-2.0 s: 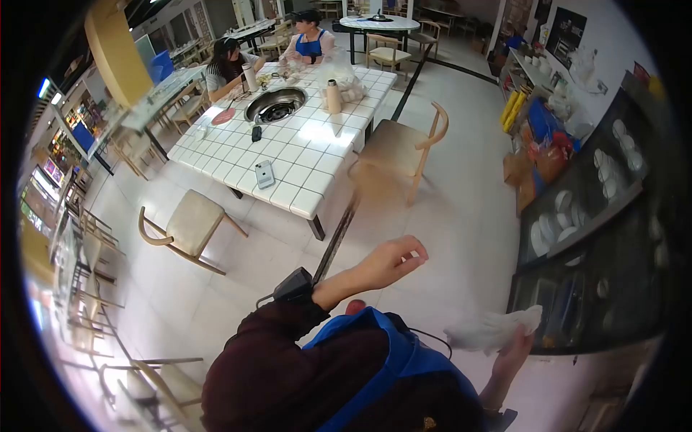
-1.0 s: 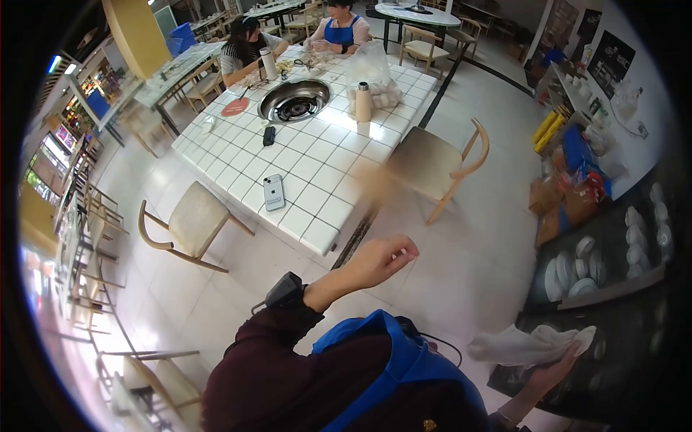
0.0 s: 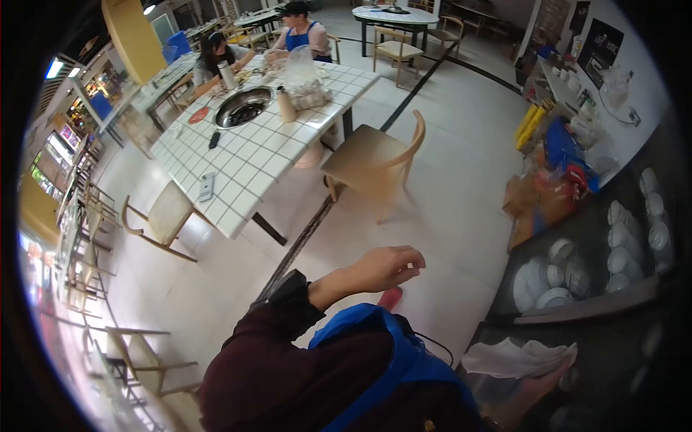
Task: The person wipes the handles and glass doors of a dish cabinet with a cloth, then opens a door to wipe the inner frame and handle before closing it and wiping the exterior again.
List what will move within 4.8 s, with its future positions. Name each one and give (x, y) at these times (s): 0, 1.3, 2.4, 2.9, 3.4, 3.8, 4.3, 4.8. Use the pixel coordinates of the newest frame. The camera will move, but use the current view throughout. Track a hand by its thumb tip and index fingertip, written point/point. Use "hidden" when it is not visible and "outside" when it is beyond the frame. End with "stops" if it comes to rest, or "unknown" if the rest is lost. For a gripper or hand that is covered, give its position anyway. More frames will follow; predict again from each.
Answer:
white cloth: (519, 359) (622, 313) (610, 322) (618, 312) (612, 314) (617, 308) (615, 311) (633, 305)
left hand: (418, 272)/(419, 267) (565, 267)/(568, 266) (653, 287)/(654, 283) (654, 289)/(649, 288) (653, 289)/(647, 288) (652, 286)/(646, 286) stops
right hand: (563, 363)/(568, 355) (634, 306)/(640, 307) (623, 308)/(628, 306) (627, 307)/(633, 306) (619, 312)/(626, 307) (624, 308)/(629, 308) (620, 312)/(628, 308) (637, 304)/(644, 302)

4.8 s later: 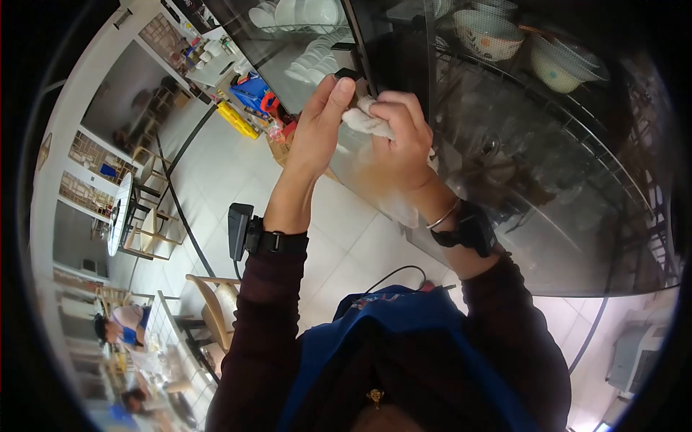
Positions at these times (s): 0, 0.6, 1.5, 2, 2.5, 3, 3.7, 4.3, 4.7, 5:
white cloth: (373, 146) (376, 172) (376, 176) (386, 198) (379, 189) (379, 196) (373, 181) (386, 190) (359, 155) (388, 192)
left hand: (338, 80)/(356, 83) (343, 78)/(360, 80) (337, 87)/(355, 90) (336, 87)/(349, 87) (337, 91)/(354, 89) (338, 93)/(352, 87) (340, 91)/(352, 89) (326, 93)/(346, 95) (327, 96)/(340, 92) (328, 93)/(347, 96)
right hand: (381, 121)/(375, 108) (386, 147)/(384, 136) (371, 130)/(376, 138) (380, 122)/(373, 136) (367, 114)/(366, 128) (371, 138)/(373, 148) (373, 150)/(385, 140) (381, 164)/(388, 155) (364, 127)/(376, 118) (388, 163)/(397, 152)

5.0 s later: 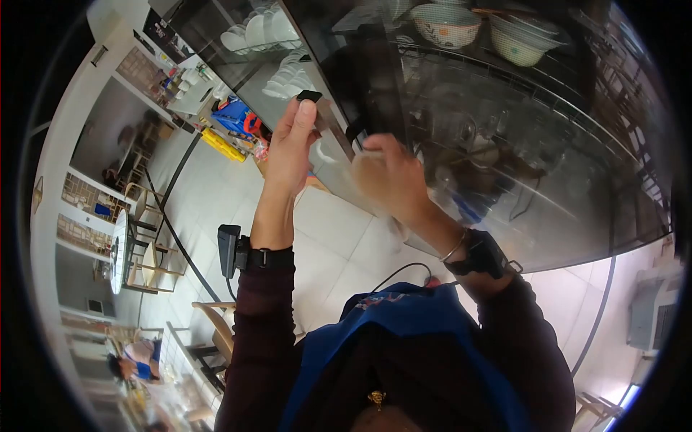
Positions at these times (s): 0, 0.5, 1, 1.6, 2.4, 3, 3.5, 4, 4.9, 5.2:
white cloth: (371, 186) (364, 193) (368, 175) (356, 163) (346, 170) (345, 168) (361, 174) (361, 182) (358, 168) (343, 168)
left hand: (301, 101)/(320, 102) (306, 99)/(323, 97) (308, 112)/(318, 102) (311, 101)/(324, 103) (315, 103)/(323, 94) (311, 95)/(326, 103) (313, 98)/(327, 93) (310, 103)/(324, 97) (312, 108)/(327, 100) (308, 104)/(323, 110)
right hand: (367, 159)/(374, 147) (357, 146)/(364, 143) (333, 111)/(324, 93) (352, 91)/(352, 83) (334, 102)/(337, 95) (332, 89)/(336, 80) (358, 123)/(362, 116) (360, 144)/(364, 140) (350, 103)/(356, 103) (341, 113)/(347, 110)

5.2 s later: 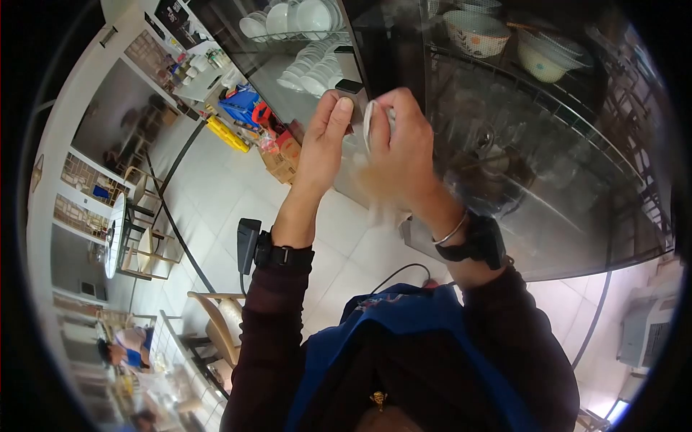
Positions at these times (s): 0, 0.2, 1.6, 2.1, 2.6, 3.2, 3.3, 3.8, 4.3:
white cloth: (374, 167) (384, 198) (378, 178) (383, 206) (387, 193) (383, 178) (378, 169) (382, 176) (386, 169)
left hand: (344, 97)/(357, 106) (345, 100)/(357, 95) stops
right hand: (377, 110)/(384, 108) (387, 143)/(393, 143) (380, 124)/(388, 122) (382, 141)/(390, 138) (384, 148)/(391, 147) (379, 135)/(389, 133) (377, 123)/(388, 121) (378, 123)/(387, 122) (380, 134)/(390, 131)

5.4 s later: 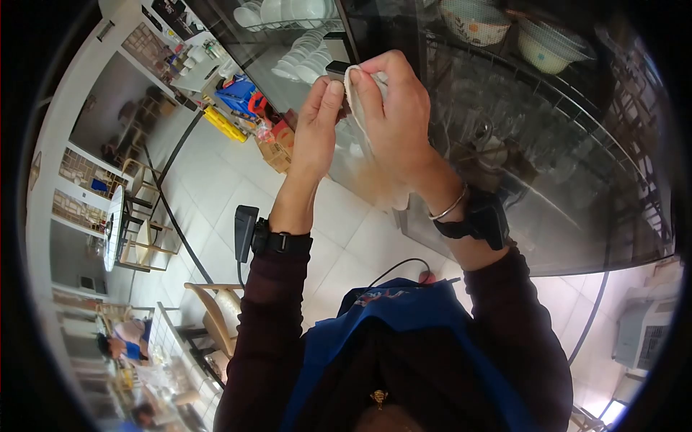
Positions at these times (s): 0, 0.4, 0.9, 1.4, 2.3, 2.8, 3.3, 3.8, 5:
white cloth: (365, 135) (380, 176) (388, 194) (399, 229) (333, 235) (311, 198) (341, 151) (344, 121) (347, 104)
glass cabinet door with metal handle: (497, 133) (495, 135) (500, 142) (497, 150) (497, 150) (512, 153) (506, 127) (500, 94) (483, 83)
left hand: (335, 82)/(352, 84) (335, 80)/(352, 77) (336, 84)/(350, 83) (358, 194)/(364, 185) (293, 231)/(306, 220) (284, 146)/(290, 137) (338, 105)/(316, 88) (346, 112)/(329, 104) (349, 93)/(336, 92)
right hand: (357, 73)/(370, 72) (372, 110)/(384, 109) (391, 170)/(399, 165) (407, 188)/(398, 187) (378, 208)/(369, 202) (363, 131)/(361, 92) (364, 113)/(342, 104) (375, 105)/(354, 94) (366, 105)/(363, 85)

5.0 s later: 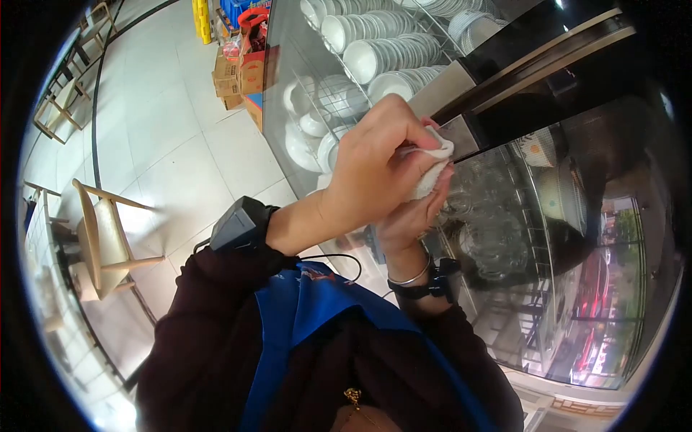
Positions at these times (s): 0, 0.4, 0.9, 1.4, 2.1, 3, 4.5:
white cloth: (429, 164) (430, 167) (467, 135) (431, 165) (382, 188) (395, 179) (427, 161)
left hand: (438, 154)/(432, 144) (442, 154)/(434, 147) (469, 106)/(455, 97) (453, 133)/(446, 112) (439, 125)/(428, 122) (453, 113)/(446, 111) (435, 136)/(434, 129)
right hand: (435, 172)/(432, 134) (435, 168)/(437, 127) (426, 168)/(433, 136) (450, 169)/(432, 130) (443, 154)/(427, 126) (440, 155)/(435, 122) (447, 153)/(427, 122)

